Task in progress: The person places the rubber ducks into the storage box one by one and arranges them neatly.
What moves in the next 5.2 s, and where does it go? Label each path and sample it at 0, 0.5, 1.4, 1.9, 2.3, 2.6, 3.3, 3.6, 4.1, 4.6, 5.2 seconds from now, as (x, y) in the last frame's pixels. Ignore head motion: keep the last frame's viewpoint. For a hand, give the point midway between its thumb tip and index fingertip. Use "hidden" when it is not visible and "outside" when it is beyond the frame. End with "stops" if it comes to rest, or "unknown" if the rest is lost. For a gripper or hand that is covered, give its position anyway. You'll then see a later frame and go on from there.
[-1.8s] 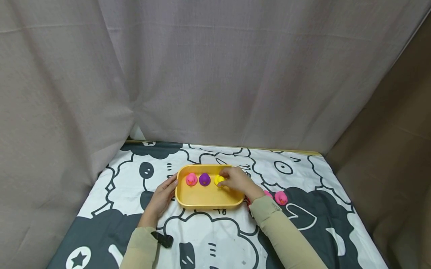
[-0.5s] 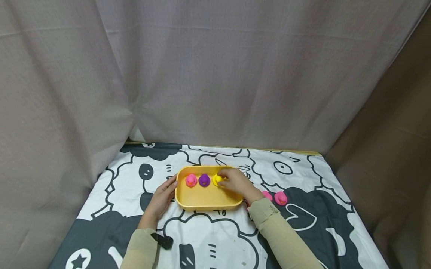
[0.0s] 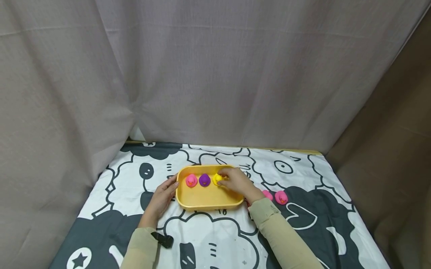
right hand: (225, 178) (224, 178) (226, 174) (229, 174) (245, 171) (265, 172) (285, 188) (288, 192) stops

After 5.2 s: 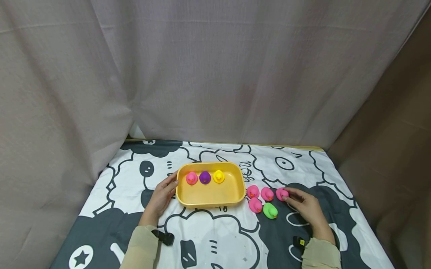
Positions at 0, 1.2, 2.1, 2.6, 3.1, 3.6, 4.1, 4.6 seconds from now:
pink rubber duck: (282, 194) (280, 192) (276, 183) (268, 176) (253, 172) (236, 172) (232, 175) (230, 176)
right hand: (289, 191) (287, 190) (284, 181) (275, 174) (260, 171) (242, 172) (237, 174) (234, 176)

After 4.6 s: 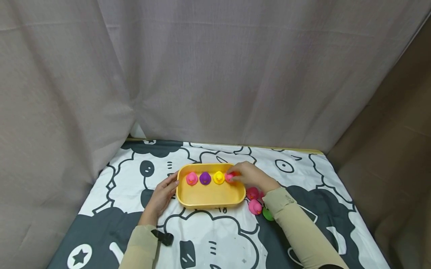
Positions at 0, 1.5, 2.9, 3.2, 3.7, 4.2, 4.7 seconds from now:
right hand: (235, 178) (236, 174) (258, 169) (264, 172) (266, 175) (266, 181) (262, 187)

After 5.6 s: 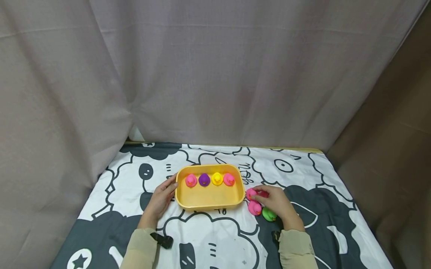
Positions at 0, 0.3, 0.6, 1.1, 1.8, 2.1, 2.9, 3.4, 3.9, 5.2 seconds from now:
pink rubber duck: (251, 194) (251, 194) (251, 195) (252, 195) (251, 192) (252, 189) (251, 181) (240, 181) (223, 186) (199, 194)
right hand: (258, 192) (258, 192) (258, 192) (259, 191) (259, 187) (259, 186) (259, 179) (247, 178) (229, 183) (205, 190)

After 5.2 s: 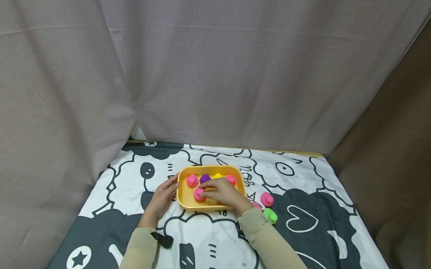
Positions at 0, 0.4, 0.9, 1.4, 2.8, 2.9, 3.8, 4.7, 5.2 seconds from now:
right hand: (206, 191) (204, 193) (204, 194) (204, 195) (204, 195) (204, 194) (206, 189) (223, 182) (248, 178)

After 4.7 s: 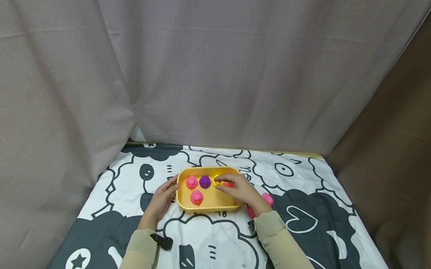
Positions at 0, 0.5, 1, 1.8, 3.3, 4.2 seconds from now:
right hand: (222, 183) (248, 178) (272, 182) (271, 195) stops

